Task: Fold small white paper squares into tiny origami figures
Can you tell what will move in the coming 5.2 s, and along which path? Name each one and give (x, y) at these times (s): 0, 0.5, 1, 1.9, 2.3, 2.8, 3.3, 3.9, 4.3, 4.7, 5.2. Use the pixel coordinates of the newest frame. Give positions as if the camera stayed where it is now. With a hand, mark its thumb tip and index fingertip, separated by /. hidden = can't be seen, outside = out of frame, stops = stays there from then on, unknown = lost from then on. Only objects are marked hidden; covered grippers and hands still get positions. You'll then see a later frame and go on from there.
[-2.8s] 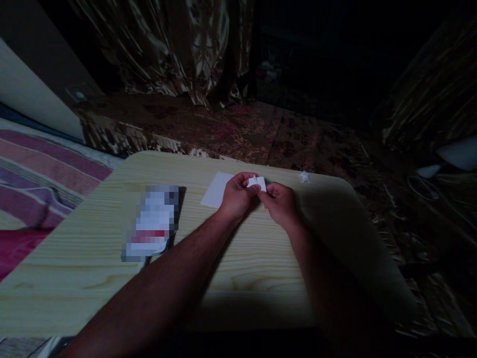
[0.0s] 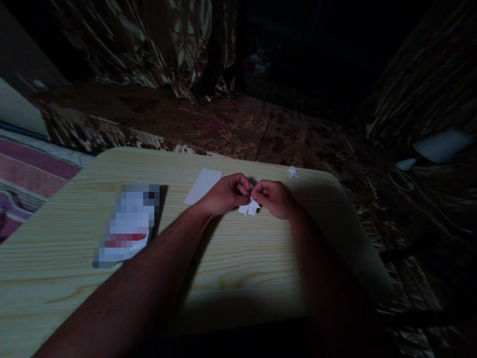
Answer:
folded white origami paper: (250, 207) (252, 205) (247, 185) (247, 182) stops
left hand: (253, 202)/(249, 191) (254, 200)/(250, 190) (255, 190)/(248, 178) (254, 187)/(248, 176) (255, 188)/(246, 174) (253, 186)/(244, 173) (255, 188)/(254, 182) stops
right hand: (253, 196)/(253, 197) (254, 194)/(254, 195) (256, 185)/(257, 185) (258, 186)/(259, 185) (258, 188)/(259, 186) (255, 188)/(256, 188) (256, 186)/(256, 186) (256, 187)/(257, 189) stops

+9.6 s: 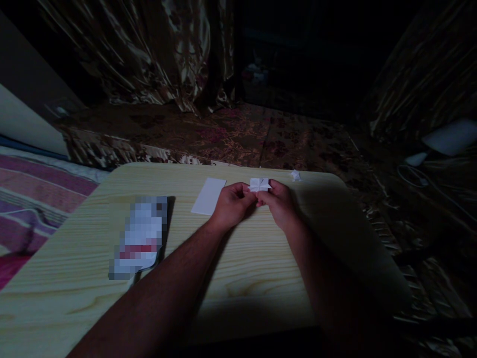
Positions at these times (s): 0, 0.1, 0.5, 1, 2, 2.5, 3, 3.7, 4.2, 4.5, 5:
folded white origami paper: (259, 185) (259, 185) (259, 183) (259, 183) (257, 183) (257, 183) (257, 184) (253, 187) (249, 187) (247, 186) (246, 181)
left hand: (259, 195)/(254, 196) (260, 196)/(256, 197) (261, 195)/(256, 198) (260, 195)/(255, 199) (259, 195)/(254, 198) (259, 196)/(254, 197) (259, 197)/(255, 197) (252, 188)/(249, 190) (253, 189)/(249, 193) (250, 187)/(246, 192) (249, 185)/(250, 189)
right hand: (256, 194)/(255, 188) (255, 193)/(255, 189) (256, 191)/(252, 189) (256, 190)/(254, 187) (256, 191)/(254, 190) (257, 190)/(252, 189) (256, 189)/(254, 188) (258, 186)/(258, 188) (257, 187)/(259, 190) (263, 184)/(263, 189) (260, 186)/(257, 187)

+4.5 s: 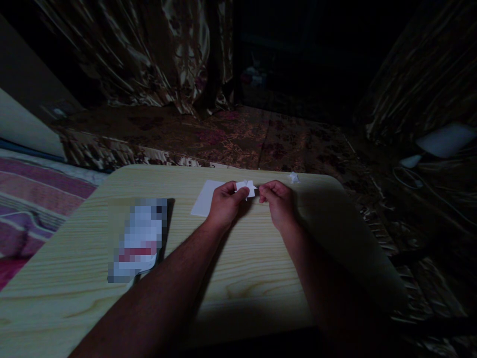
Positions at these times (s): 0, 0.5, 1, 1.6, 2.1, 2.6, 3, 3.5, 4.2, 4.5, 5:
folded white origami paper: (246, 188) (246, 183) (252, 186) (254, 185) (254, 184) (250, 189) (252, 193) (254, 196) (254, 196) (254, 198) (251, 199)
left hand: (249, 189)/(245, 194) (248, 187)/(249, 191) (250, 195)/(256, 185) (254, 196)/(256, 184) (252, 192)/(255, 185) (250, 191)/(242, 172) (250, 191)/(249, 186) (251, 192)/(250, 191) stops
right hand: (262, 186)/(262, 191) (259, 188)/(256, 189) (254, 190)/(255, 187) (256, 189)/(259, 183) (250, 193)/(256, 187) (256, 191)/(255, 187) stops

